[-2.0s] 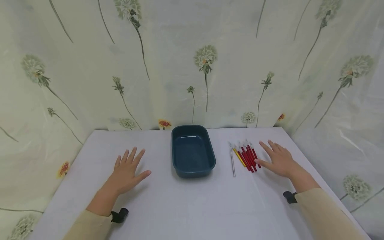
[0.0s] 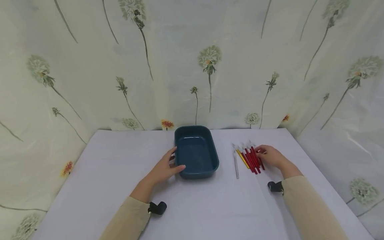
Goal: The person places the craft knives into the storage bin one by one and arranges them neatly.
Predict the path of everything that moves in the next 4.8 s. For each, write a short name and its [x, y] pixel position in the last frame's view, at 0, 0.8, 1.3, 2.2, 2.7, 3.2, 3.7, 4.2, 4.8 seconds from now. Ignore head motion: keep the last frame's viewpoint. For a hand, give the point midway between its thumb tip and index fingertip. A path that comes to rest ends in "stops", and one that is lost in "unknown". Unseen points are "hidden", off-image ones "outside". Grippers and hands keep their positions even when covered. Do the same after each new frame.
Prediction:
red craft knife with clear cap: [260, 158] [261, 158] [262, 157] [249, 141] [234, 142] [217, 138] [199, 141] [188, 147] [186, 151]
right hand: [260, 152] [262, 153] [263, 151] [250, 139] [235, 135] [220, 134] [204, 137] [194, 142] [191, 146]

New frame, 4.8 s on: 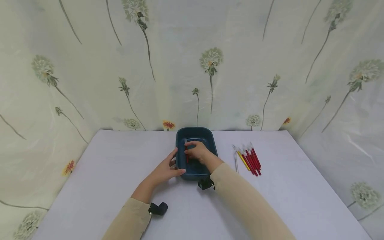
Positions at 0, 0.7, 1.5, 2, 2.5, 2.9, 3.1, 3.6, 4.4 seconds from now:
right hand: [192, 147] [192, 148] [195, 144] [201, 142] [210, 142] [218, 142] [226, 142] [245, 144] [259, 152]

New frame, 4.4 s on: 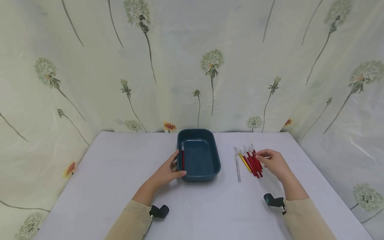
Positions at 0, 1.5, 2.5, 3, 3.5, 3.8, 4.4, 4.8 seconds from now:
red craft knife with clear cap: [257, 157] [259, 156] [263, 159] [260, 157] [250, 153] [239, 150] [216, 150] [205, 150]
right hand: [261, 154] [264, 158] [266, 160] [263, 156] [253, 151] [243, 150] [223, 151] [211, 152]

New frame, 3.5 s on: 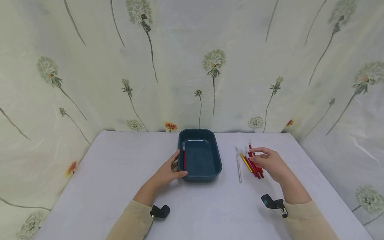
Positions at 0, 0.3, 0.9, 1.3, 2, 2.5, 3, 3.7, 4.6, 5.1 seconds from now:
red craft knife with clear cap: [251, 153] [240, 151] [218, 151] [206, 150] [195, 152] [190, 154] [187, 156] stops
right hand: [255, 152] [245, 151] [224, 152] [212, 152] [201, 153] [197, 154] [195, 155] [195, 155] [204, 153] [219, 150]

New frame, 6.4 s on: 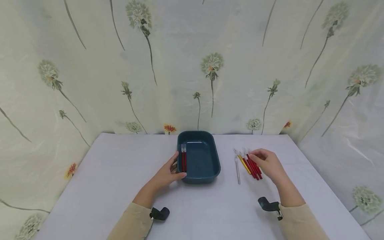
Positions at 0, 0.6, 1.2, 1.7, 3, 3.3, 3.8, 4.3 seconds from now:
red craft knife with clear cap: [255, 161] [255, 161] [255, 161] [256, 161] [253, 155] [246, 151] [227, 148] [212, 147]
right hand: [255, 153] [261, 160] [261, 163] [262, 164] [257, 156] [248, 153] [233, 149] [218, 149]

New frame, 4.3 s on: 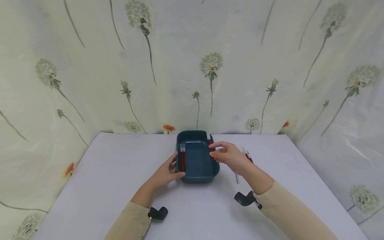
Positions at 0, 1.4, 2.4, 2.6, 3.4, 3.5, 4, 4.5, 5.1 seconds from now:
red craft knife with clear cap: [211, 147] [189, 156] stops
right hand: [217, 149] [195, 156] [194, 158] [194, 159] [206, 152] [207, 151] [221, 149] [240, 149] [254, 153]

